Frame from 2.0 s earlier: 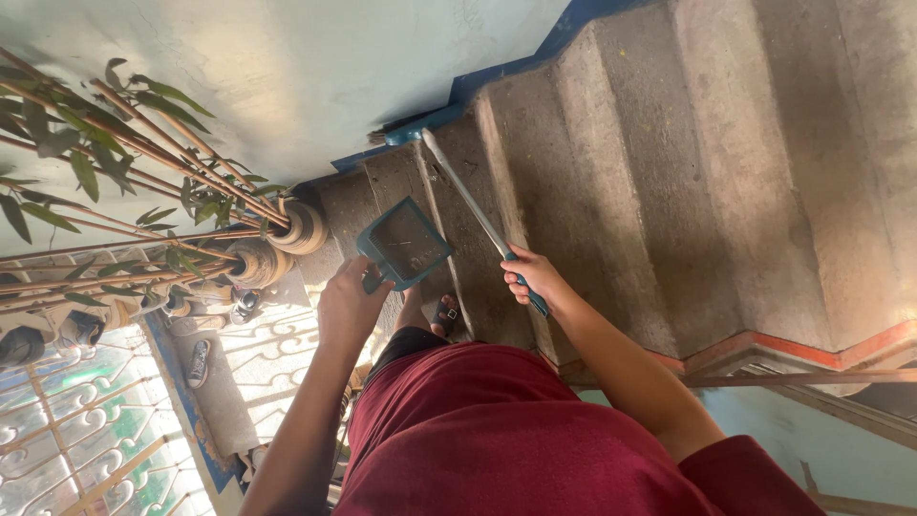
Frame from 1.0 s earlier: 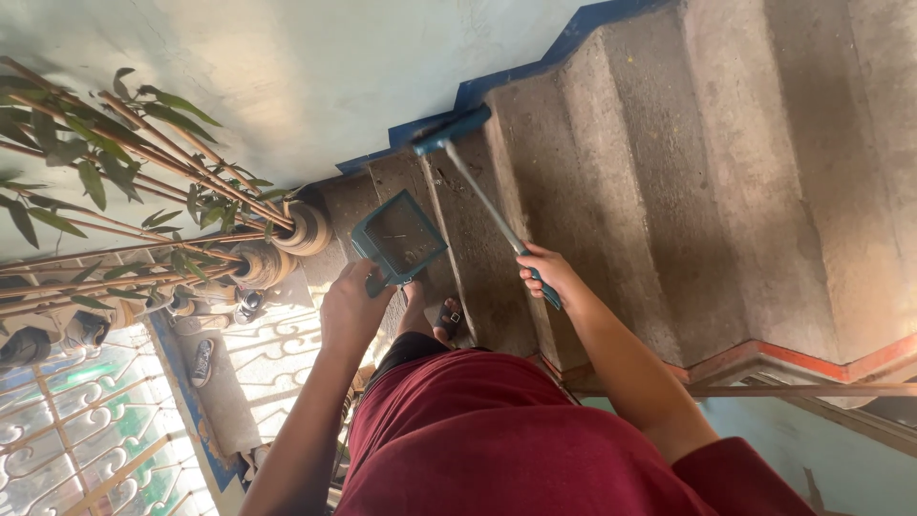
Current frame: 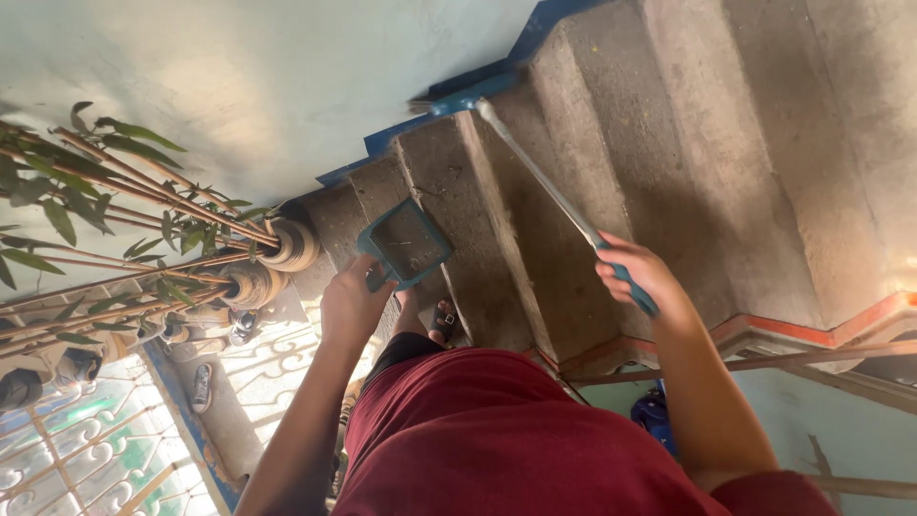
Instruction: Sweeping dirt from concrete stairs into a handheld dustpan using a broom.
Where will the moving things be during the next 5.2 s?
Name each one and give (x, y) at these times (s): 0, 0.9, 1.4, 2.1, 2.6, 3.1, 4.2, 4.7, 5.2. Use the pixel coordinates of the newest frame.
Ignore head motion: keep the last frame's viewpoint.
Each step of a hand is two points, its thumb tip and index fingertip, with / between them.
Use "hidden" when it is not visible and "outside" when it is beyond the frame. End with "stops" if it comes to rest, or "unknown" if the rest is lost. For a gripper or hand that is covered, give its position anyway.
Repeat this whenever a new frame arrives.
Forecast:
teal broom with metal handle: (545, 182) (556, 217) (694, 167) (643, 256) (533, 175) (539, 197) (495, 219) (495, 198) (539, 204)
teal long-handled dustpan: (404, 244) (416, 248) (427, 233) (402, 244) (358, 243) (371, 217) (397, 199) (398, 186) (391, 168)
left hand: (393, 284)/(376, 273) (401, 287)/(386, 277) (418, 273)/(401, 261) (380, 279)/(362, 270) (338, 297)/(320, 294) (358, 251)/(343, 248) (379, 228)/(372, 229) (377, 208)/(366, 208) (370, 179)/(357, 178)
right hand: (603, 253)/(594, 230) (582, 272)/(572, 256) outside/(877, 239) (693, 185)/(695, 205) (564, 147)/(574, 169) (609, 188)/(611, 194) (524, 237)/(519, 239) (514, 223)/(502, 218) (570, 231)/(566, 220)

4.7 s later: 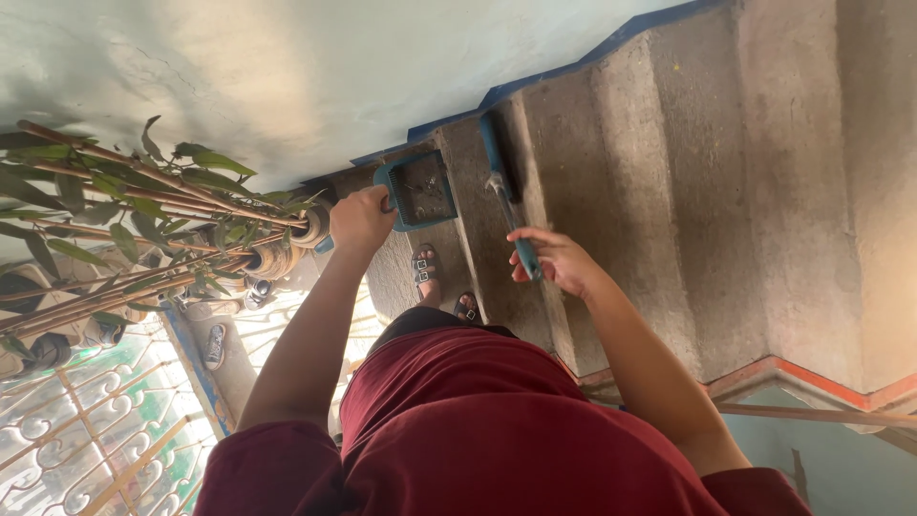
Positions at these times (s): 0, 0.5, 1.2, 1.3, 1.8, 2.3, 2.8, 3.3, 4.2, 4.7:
teal broom with metal handle: (510, 218) (552, 228) (541, 215) (544, 206) (522, 219) (497, 189) (489, 200) (533, 217) (564, 386) (483, 347)
teal long-handled dustpan: (415, 192) (411, 174) (397, 160) (395, 157) (391, 156) (384, 153) (385, 152) (390, 154) (379, 223) (375, 251)
left hand: (393, 211)/(381, 210) (390, 182)/(376, 180) (388, 179)/(374, 176) (389, 180)/(377, 176) (389, 180)/(376, 176) (386, 175)/(383, 167) (386, 176)/(380, 172) (388, 178)/(379, 175) (346, 266)/(341, 263) (325, 303)/(317, 304)
right hand: (525, 245)/(514, 238) (579, 260)/(576, 247) (586, 239)/(570, 235) (575, 234)/(564, 225) (567, 252)/(556, 235) (520, 203)/(518, 207) (505, 219)/(506, 224) (567, 256)/(561, 233) (606, 446)/(606, 448) (489, 375)/(502, 381)

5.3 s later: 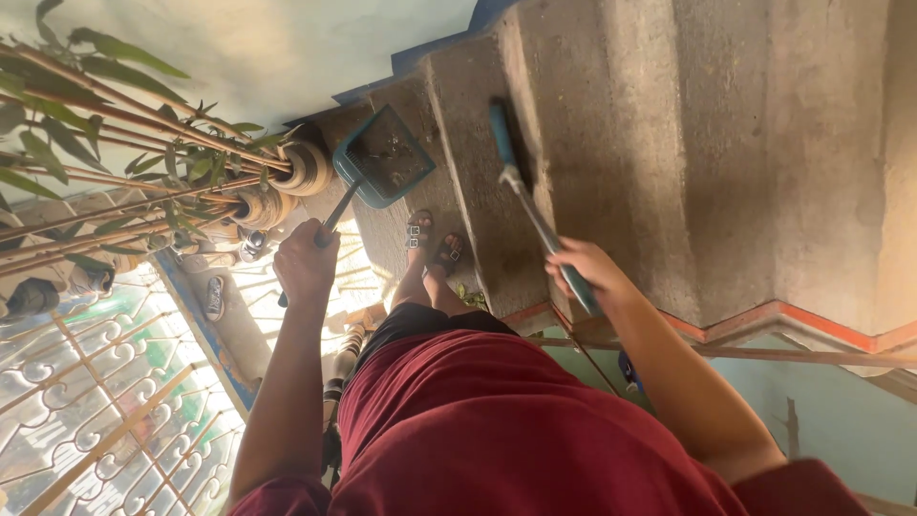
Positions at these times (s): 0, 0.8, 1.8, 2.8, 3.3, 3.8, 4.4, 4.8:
teal broom with metal handle: (537, 222) (529, 103) (497, 56) (604, 49) (584, 57) (569, 74) (683, 294) (616, 190)
teal long-handled dustpan: (383, 159) (380, 152) (389, 104) (396, 107) (394, 109) (402, 113) (423, 122) (418, 132)
left hand: (330, 235)/(323, 240) (323, 226)/(316, 231) (320, 160)/(305, 162) (321, 164)/(305, 166) (327, 165)/(312, 167) (327, 164)/(312, 165) (336, 166)/(321, 167) (324, 190)/(307, 190)
right hand: (550, 260)/(546, 247) (579, 97)/(549, 105) (500, 22)/(494, 36) (699, 1)/(676, 43) (649, 14)/(635, 62) (631, 62)/(616, 90) (805, 281)/(781, 316) (672, 142)/(666, 167)

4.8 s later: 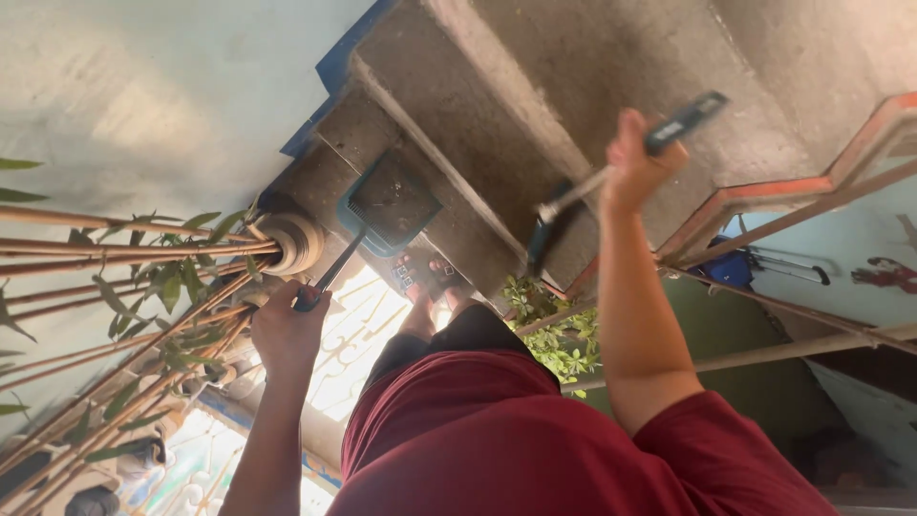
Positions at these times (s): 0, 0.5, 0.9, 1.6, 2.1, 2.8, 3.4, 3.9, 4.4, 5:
teal broom with metal handle: (595, 181) (517, 132) (437, 131) (444, 125) (505, 213) (503, 170) (425, 187) (409, 163) (416, 178) (420, 188)
teal long-handled dustpan: (388, 205) (375, 224) (366, 221) (360, 242) (356, 258) (355, 256) (330, 268) (319, 261) (321, 259) (317, 272)
left hand: (327, 295)/(313, 301) (331, 311)/(320, 320) (336, 310)/(329, 320) (345, 319)/(338, 325) (354, 318)/(347, 324) (351, 317)/(344, 325) (324, 339)/(319, 348) (316, 338)/(311, 347) (315, 337)/(309, 348) (312, 342)/(304, 355)
right hand: (630, 113)/(634, 139) (575, 101)/(586, 120) (419, 104)/(433, 121) (473, 66)/(484, 95) (549, 185)/(545, 199) (566, 211)/(566, 212) (483, 214)/(480, 218) (453, 191)/(461, 197) (451, 197)/(448, 202) (460, 217)/(461, 203)

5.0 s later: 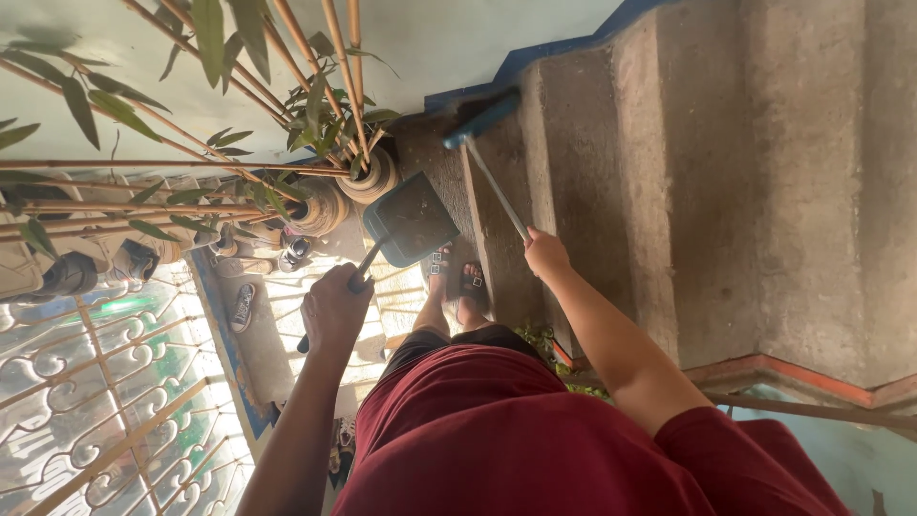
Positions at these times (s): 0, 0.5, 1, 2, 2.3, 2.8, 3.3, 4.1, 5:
teal broom with metal handle: (503, 199) (517, 189) (505, 185) (539, 228) (499, 226) (522, 234) (529, 265) (536, 259) (554, 287)
teal long-handled dustpan: (408, 222) (410, 218) (401, 214) (437, 225) (447, 228) (439, 240) (444, 239) (448, 216) (458, 196)
left hand: (369, 281)/(356, 289) (367, 282)/(352, 288) (364, 278)/(350, 284) (379, 268)/(367, 270) (391, 267)/(377, 268) (391, 273)/(378, 270) (401, 262)/(388, 258) (403, 235)/(390, 224) (413, 217)/(398, 205)
right hand: (526, 242)/(530, 230) (543, 247)/(542, 229) (532, 232)/(531, 214) (567, 310)/(572, 280) (522, 288)/(525, 260) (540, 303)/(548, 274) (547, 324)/(551, 298) (554, 314)/(551, 289) (581, 358)/(583, 339)

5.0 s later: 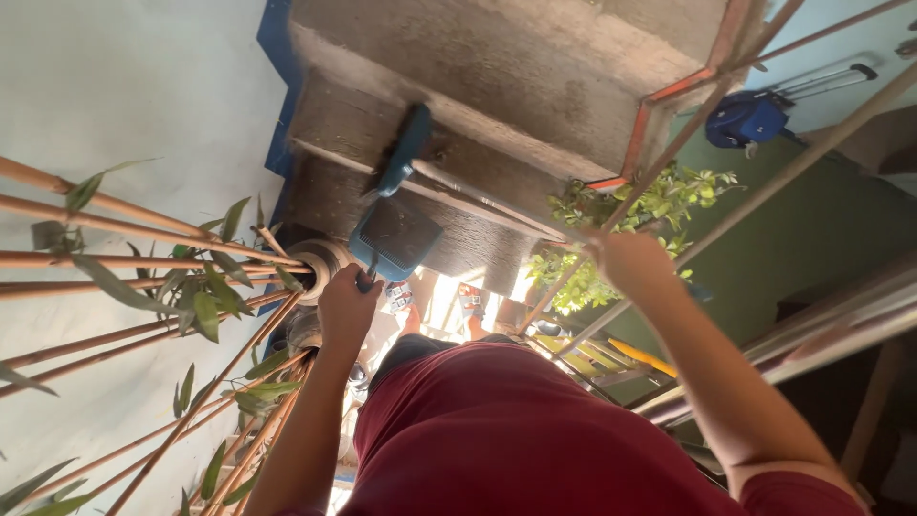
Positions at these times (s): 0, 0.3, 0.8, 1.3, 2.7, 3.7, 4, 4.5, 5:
teal broom with metal handle: (523, 219) (598, 176) (575, 185) (542, 210) (588, 168) (603, 158) (548, 155) (533, 134) (540, 167)
teal long-handled dustpan: (393, 238) (396, 236) (393, 226) (393, 225) (387, 225) (395, 217) (394, 222) (380, 230) (387, 236)
left hand: (381, 283)/(364, 287) (382, 274)/(368, 281) (383, 269)/(372, 279) (387, 265)/(376, 271) (390, 276)/(378, 284) (386, 285)/(375, 292) (389, 296)/(379, 302) (385, 306)/(376, 311) (387, 308)/(376, 316)
right hand: (589, 251)/(584, 231) (680, 204)/(701, 193) (608, 192)/(615, 195) (594, 222)/(602, 215) (631, 139)/(646, 165) (666, 113)/(656, 147) (573, 100)/(577, 122) (612, 81)/(603, 110) (555, 117)/(564, 143)

